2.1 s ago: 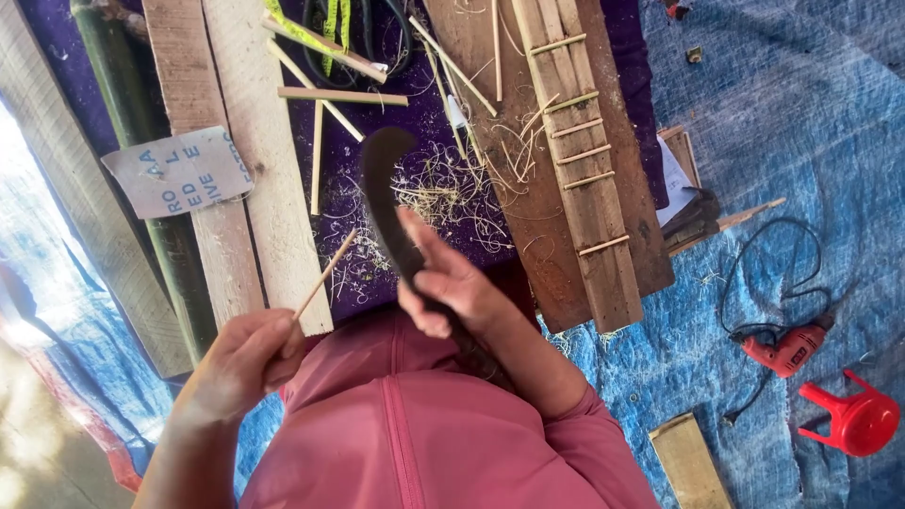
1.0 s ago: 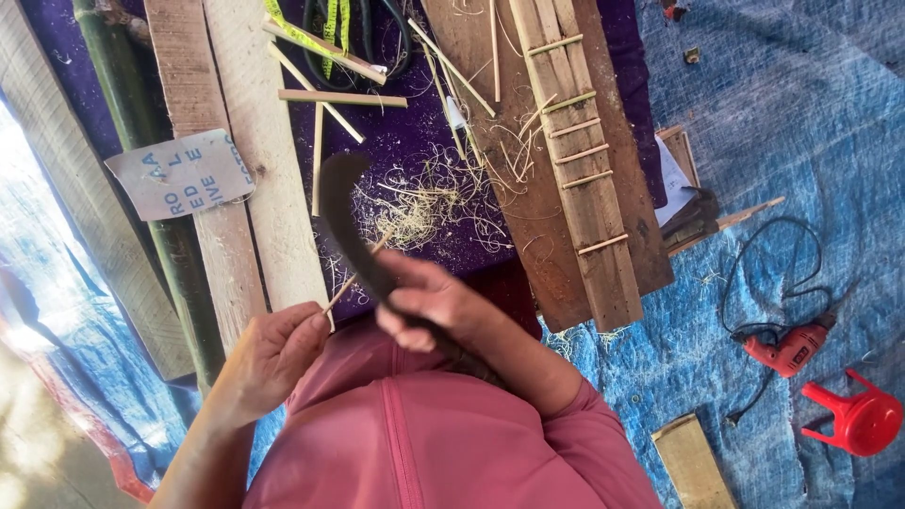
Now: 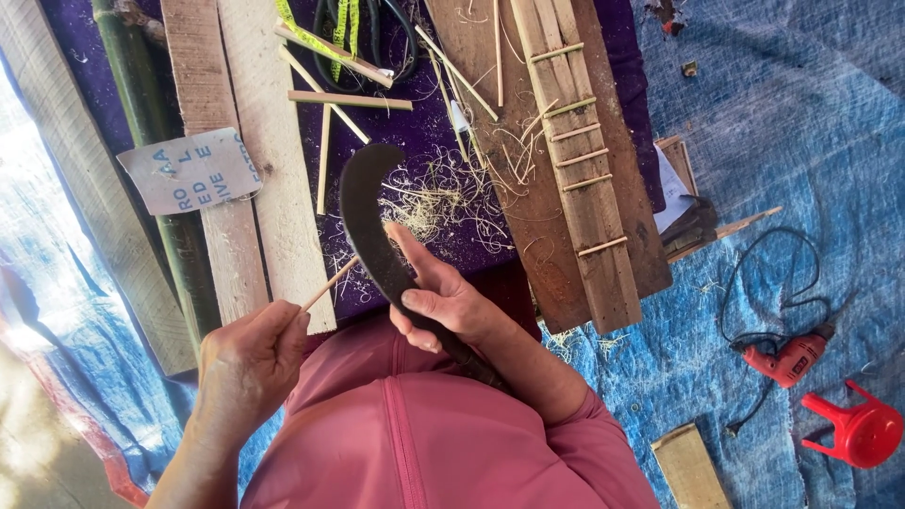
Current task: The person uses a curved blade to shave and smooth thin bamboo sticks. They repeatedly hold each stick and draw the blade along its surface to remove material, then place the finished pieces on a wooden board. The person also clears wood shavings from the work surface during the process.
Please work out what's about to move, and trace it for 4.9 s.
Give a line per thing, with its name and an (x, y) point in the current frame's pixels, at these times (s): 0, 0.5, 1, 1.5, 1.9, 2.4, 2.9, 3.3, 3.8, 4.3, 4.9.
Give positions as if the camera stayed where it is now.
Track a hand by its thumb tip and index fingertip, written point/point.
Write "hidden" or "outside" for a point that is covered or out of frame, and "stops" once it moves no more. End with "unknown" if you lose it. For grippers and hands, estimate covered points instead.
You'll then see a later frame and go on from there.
dark curved billhook knife: (389, 270) (389, 271) (353, 307) (355, 306) (442, 246) (445, 242) (402, 262) (358, 301) (412, 258) (402, 263) (347, 306)
thin bamboo stick: (344, 271) (345, 276) (381, 258) (379, 262) (364, 273) (368, 272) (374, 279) (371, 271) (362, 269) (372, 282) (372, 263)
left hand: (300, 314)/(284, 352) (308, 319)/(293, 353) (340, 303)/(356, 319) (351, 307)/(374, 308) (315, 320)/(343, 295) (318, 317)/(348, 299) (334, 318)/(358, 303) (350, 294)/(378, 313) (321, 311)/(351, 290) (339, 321)/(367, 307) (338, 301)/(342, 337)
right hand: (404, 296)/(393, 220) (407, 293)/(382, 233) (381, 333)/(352, 260) (382, 334)/(355, 253) (454, 265)/(440, 197) (452, 262)/(439, 199) (420, 283)/(399, 231) (385, 324)/(357, 248) (426, 284)/(410, 213) (415, 285)/(395, 237) (375, 325)/(344, 267)

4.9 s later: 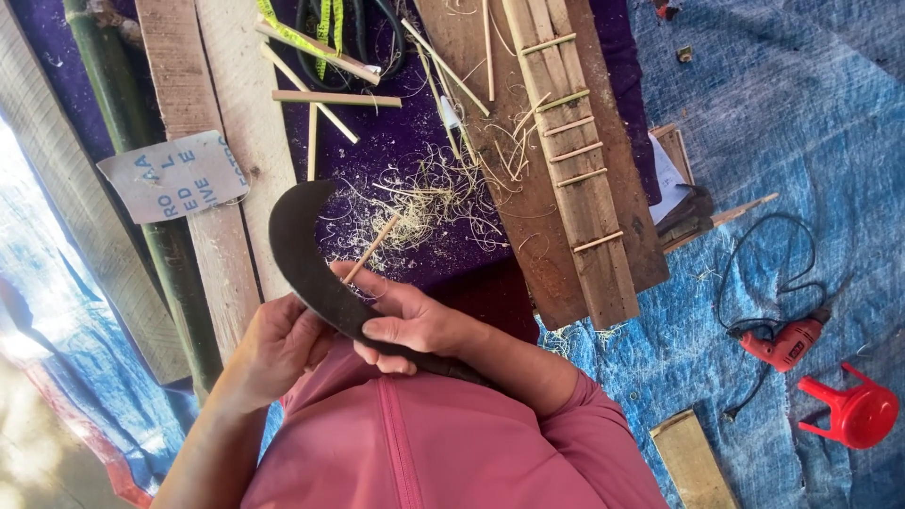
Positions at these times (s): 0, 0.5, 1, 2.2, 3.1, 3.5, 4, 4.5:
dark curved billhook knife: (337, 307) (337, 312) (338, 309) (368, 280) (439, 232) (416, 255) (388, 269) (416, 258)
thin bamboo stick: (362, 262) (357, 272) (355, 267) (337, 280) (315, 260) (319, 222) (293, 234) (383, 254)
left hand: (328, 301)/(334, 337) (318, 312)/(335, 344) (320, 304)/(327, 334) (306, 316)/(297, 354) (307, 305)/(330, 327) (345, 252)/(349, 249) (358, 235)/(357, 230) (352, 292)/(376, 299)
right hand: (365, 325)/(333, 267) (364, 336)/(332, 271) (367, 334)/(331, 267) (388, 302)/(362, 238) (451, 248)/(433, 186) (432, 277)/(397, 220) (410, 298)/(372, 228) (431, 282)/(404, 215)

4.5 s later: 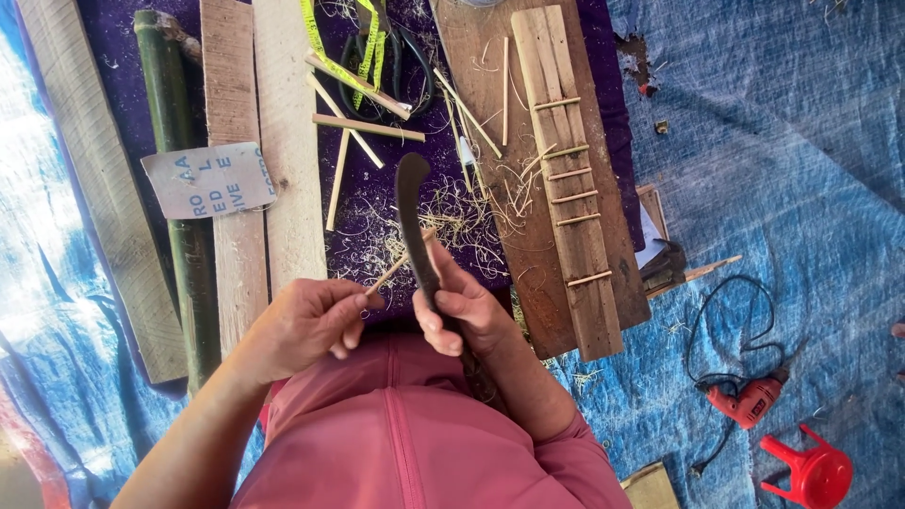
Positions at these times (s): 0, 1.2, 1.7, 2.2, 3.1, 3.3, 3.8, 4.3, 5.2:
dark curved billhook knife: (426, 273) (363, 300) (421, 266) (437, 262) (360, 311) (382, 291) (426, 265) (423, 273) (363, 303)
thin bamboo stick: (396, 266) (376, 276) (366, 287) (365, 284) (370, 284) (366, 287) (358, 286) (361, 275) (367, 281)
left hand: (364, 298)/(384, 308) (348, 310)/(344, 347) (335, 327)/(339, 354) (323, 316)/(339, 337) (339, 300)/(340, 332) (334, 307)/(340, 333) (318, 314)/(325, 339) (326, 309)/(340, 336) (336, 305)/(353, 328)
right hand: (437, 296)/(418, 232) (391, 317)/(367, 271) (434, 277)/(412, 234) (447, 272)/(430, 223) (384, 333)/(351, 275) (401, 312)/(372, 262) (435, 279)/(417, 225) (432, 285)/(420, 225) (386, 326)/(355, 270)

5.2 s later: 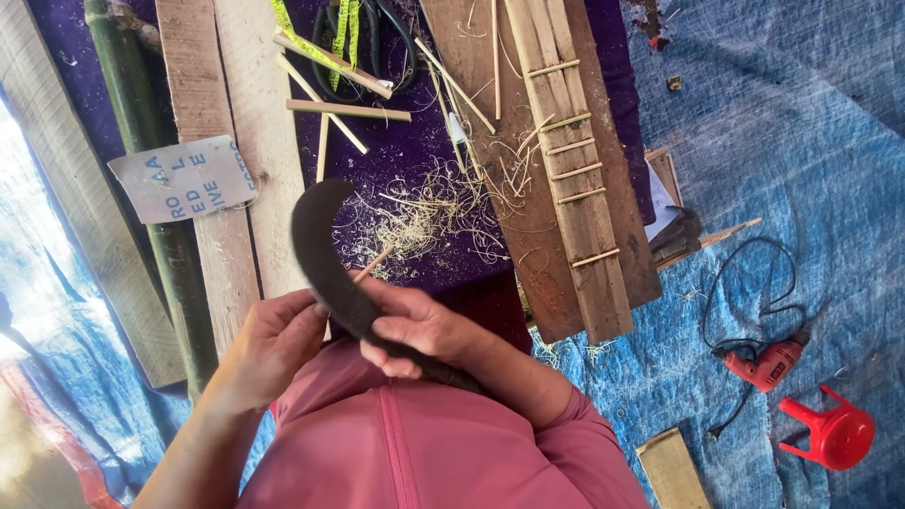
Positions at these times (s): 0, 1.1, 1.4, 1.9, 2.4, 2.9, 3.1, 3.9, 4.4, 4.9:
dark curved billhook knife: (351, 304) (417, 255) (380, 283) (393, 276) (432, 248) (413, 261) (358, 298) (396, 274) (337, 322) (369, 289)
thin bamboo stick: (355, 280) (350, 286) (364, 286) (348, 263) (336, 259) (333, 270) (350, 272) (341, 266) (350, 284) (349, 283)
left hand: (324, 307)/(344, 329) (313, 318)/(350, 310) (338, 304)/(363, 295) (322, 285)/(349, 272) (302, 292)/(330, 285) (308, 299)/(337, 275) (331, 299)/(345, 307) (308, 304)/(331, 282) (325, 305)/(348, 306) (313, 309)/(336, 292)
right hand: (376, 326)/(340, 270) (426, 274)/(410, 217) (391, 303)/(360, 273) (400, 289)/(402, 216) (432, 255)/(423, 194) (412, 267)/(392, 204) (364, 310)/(336, 263) (405, 289)/(384, 225) (363, 341)/(331, 270) (385, 304)/(355, 251)

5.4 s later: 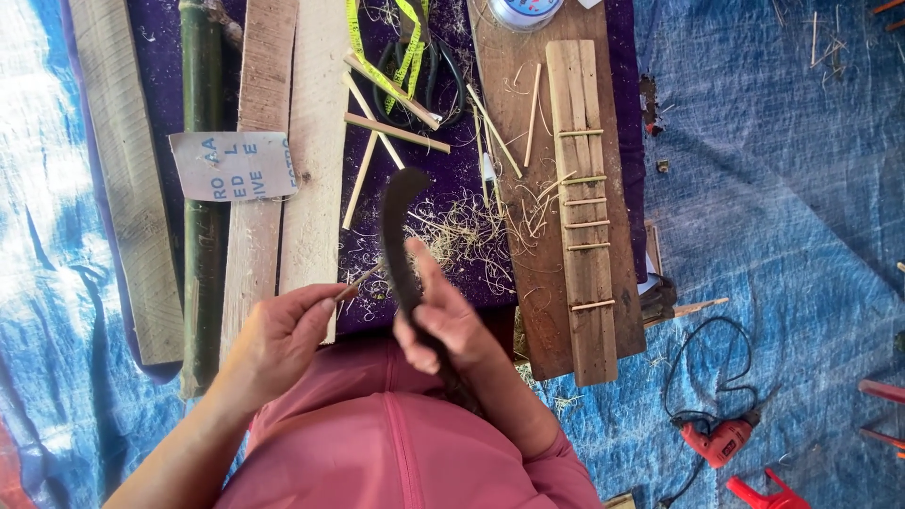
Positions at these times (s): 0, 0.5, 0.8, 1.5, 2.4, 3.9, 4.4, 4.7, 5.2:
dark curved billhook knife: (407, 293) (373, 308) (393, 292) (349, 317) (353, 314) (392, 286) (418, 274) (406, 281) (455, 264)
thin bamboo stick: (363, 281) (371, 279) (370, 282) (371, 279) (386, 264) (376, 279) (376, 285) (380, 294) (374, 296)
left hand: (321, 307)/(346, 303) (335, 304)/(357, 302) (326, 311)/(350, 301) (333, 299)/(350, 310) (343, 292)/(342, 332) (335, 301)/(313, 339) (332, 311)/(308, 342) (353, 311)/(374, 323) (329, 331)/(351, 344)
right hand: (418, 312)/(408, 241) (390, 338)/(375, 257) (403, 313)/(389, 255) (370, 348)/(351, 271) (376, 341)/(346, 275) (403, 311)/(383, 255) (424, 292)/(412, 242) (414, 300)/(397, 247) (455, 280)/(445, 231)

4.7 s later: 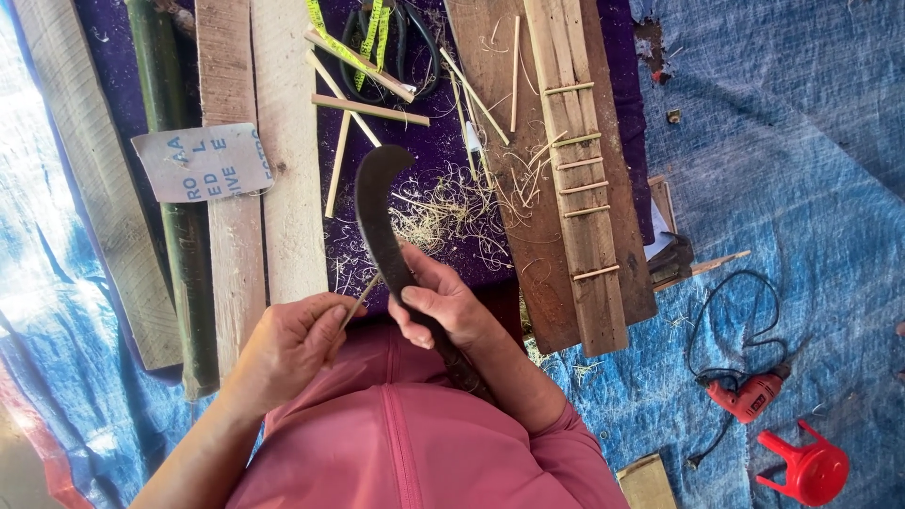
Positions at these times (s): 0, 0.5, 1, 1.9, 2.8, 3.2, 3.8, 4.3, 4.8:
dark curved billhook knife: (394, 273) (442, 251) (386, 277) (423, 256) (351, 306) (391, 274) (332, 316) (358, 302) (351, 305)
thin bamboo stick: (369, 288) (363, 290) (362, 281) (350, 297) (366, 274) (354, 294) (355, 271) (359, 275) (358, 278)
left hand: (342, 307)/(365, 317) (319, 330)/(344, 341) (325, 312)/(349, 324) (301, 337)/(330, 346) (327, 311)/(337, 342) (311, 330)/(334, 347) (313, 318)/(334, 337) (317, 310)/(342, 307) (314, 313)/(339, 307)
right hand: (404, 292)/(383, 239) (444, 268)/(430, 217) (398, 302)/(380, 238) (429, 273)/(414, 217) (374, 332)/(341, 276) (405, 294)/(382, 243) (361, 349)/(333, 278) (377, 332)/(347, 261) (373, 336)/(338, 272)

